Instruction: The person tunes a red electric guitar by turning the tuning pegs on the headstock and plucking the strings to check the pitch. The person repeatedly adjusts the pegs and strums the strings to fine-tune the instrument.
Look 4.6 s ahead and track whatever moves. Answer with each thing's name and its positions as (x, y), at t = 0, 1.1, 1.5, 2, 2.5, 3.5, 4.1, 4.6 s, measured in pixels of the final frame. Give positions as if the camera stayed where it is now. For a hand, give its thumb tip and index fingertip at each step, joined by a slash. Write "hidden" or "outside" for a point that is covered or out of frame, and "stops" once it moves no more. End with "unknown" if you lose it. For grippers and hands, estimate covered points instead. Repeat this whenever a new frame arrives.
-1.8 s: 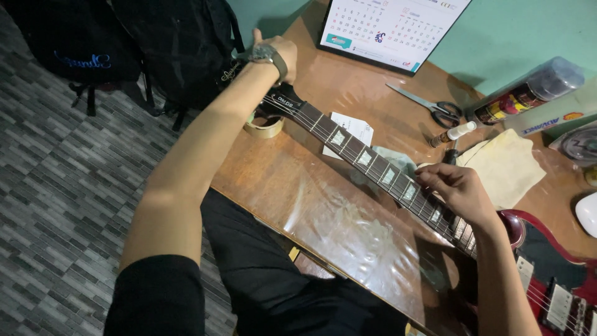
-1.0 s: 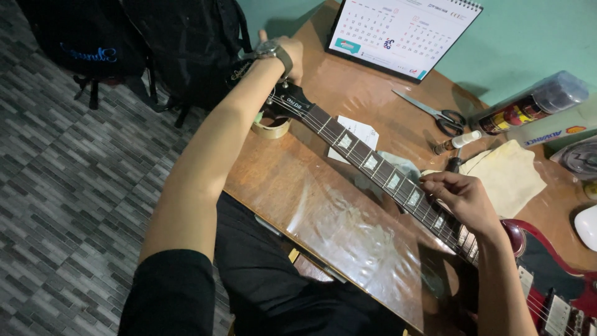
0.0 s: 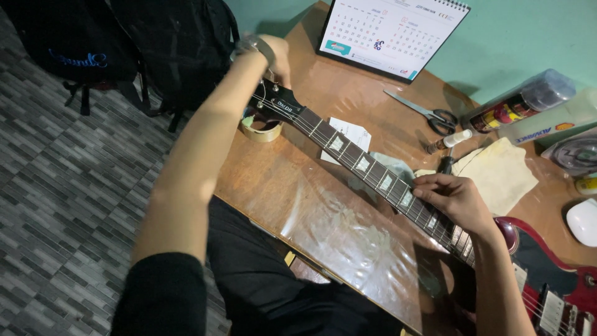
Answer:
left hand: (290, 87)/(278, 76) (287, 80)/(288, 82) (290, 85)/(277, 79) (292, 46)/(273, 70) (270, 75)/(265, 64) (276, 80)/(260, 70) (279, 76)/(263, 66) (275, 79)/(259, 67)

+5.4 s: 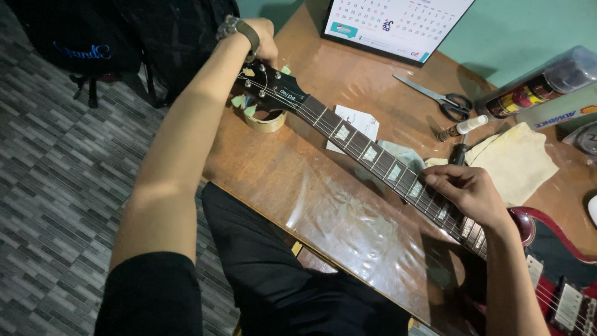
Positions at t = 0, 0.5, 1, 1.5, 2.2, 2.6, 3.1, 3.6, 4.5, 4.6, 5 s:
left hand: (278, 70)/(264, 57) (276, 62)/(264, 67) (278, 66)/(259, 56) (280, 72)/(258, 62) (278, 64)/(261, 58) (277, 69)/(262, 57) (275, 69)/(263, 64) (277, 68)/(264, 61) (267, 53)/(248, 41) (267, 53)/(250, 39) (264, 52)/(245, 45)

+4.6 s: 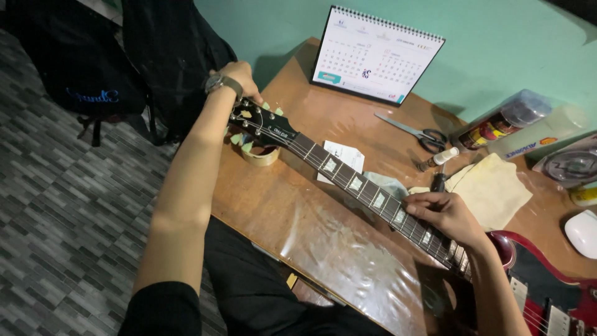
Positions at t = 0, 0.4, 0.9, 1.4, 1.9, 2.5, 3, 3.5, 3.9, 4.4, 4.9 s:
left hand: (263, 99)/(249, 87) (260, 98)/(244, 92) (263, 101)/(244, 87) (263, 101)/(248, 95) (264, 102)/(243, 85) (265, 103)/(248, 89) (264, 101)/(239, 92) (266, 104)/(245, 85) (264, 100)/(247, 89) (259, 97)/(253, 106) (261, 95)/(245, 102)

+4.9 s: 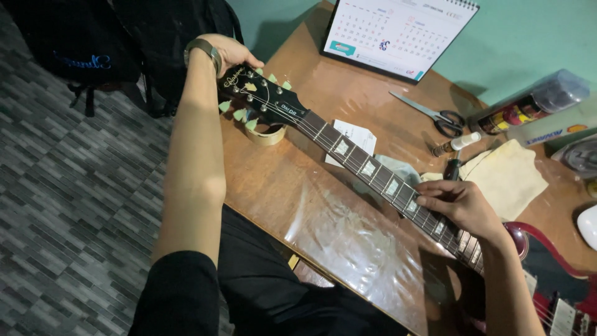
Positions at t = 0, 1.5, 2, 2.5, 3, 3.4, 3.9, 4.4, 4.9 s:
left hand: (264, 66)/(246, 74) (264, 71)/(262, 80) (271, 82)/(252, 65) (263, 74)/(254, 65) (262, 69)/(256, 81) (264, 69)/(261, 86) (268, 71)/(245, 65) (269, 73)/(245, 67) (269, 82)/(245, 69)

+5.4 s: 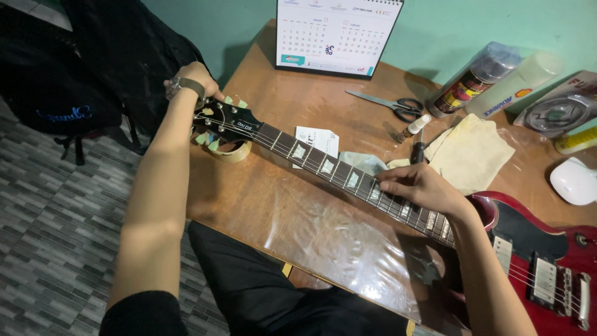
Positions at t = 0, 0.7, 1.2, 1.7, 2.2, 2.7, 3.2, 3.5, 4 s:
left hand: (224, 100)/(201, 84) (220, 96)/(203, 84) (225, 94)/(214, 96) (224, 96)/(205, 95) (224, 103)/(198, 89) (224, 97)/(203, 91) (227, 97)/(204, 88) (226, 97)/(211, 95) (216, 84)/(210, 93)
right hand: (380, 186)/(372, 176) (388, 187)/(379, 177) (391, 195)/(385, 181) (394, 192)/(385, 182) (392, 195)/(385, 182) (392, 194)/(382, 182) (390, 199)/(382, 181) (394, 194)/(385, 182) (397, 188)/(385, 181)

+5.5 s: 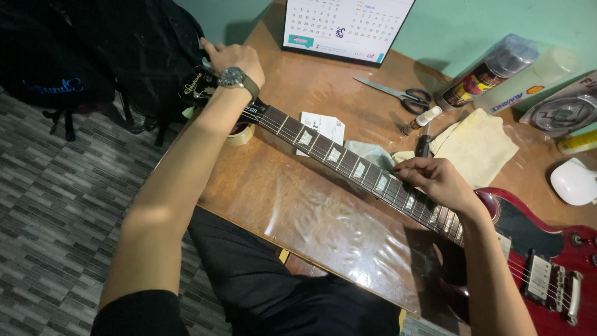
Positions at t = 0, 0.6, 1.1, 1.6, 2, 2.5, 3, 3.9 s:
left hand: (251, 81)/(244, 70) (254, 85)/(245, 90) (260, 89)/(242, 81) (248, 88)/(241, 78) (252, 88)/(246, 69) (237, 80)/(229, 73) (242, 68)/(225, 62) (229, 101)/(233, 99)
right hand: (401, 176)/(393, 170) (403, 175)/(394, 172) (400, 177)/(391, 172) (400, 177)/(393, 173) (400, 178)/(392, 172) (398, 182)/(391, 175) (399, 180)/(391, 173) (394, 193)/(389, 173)

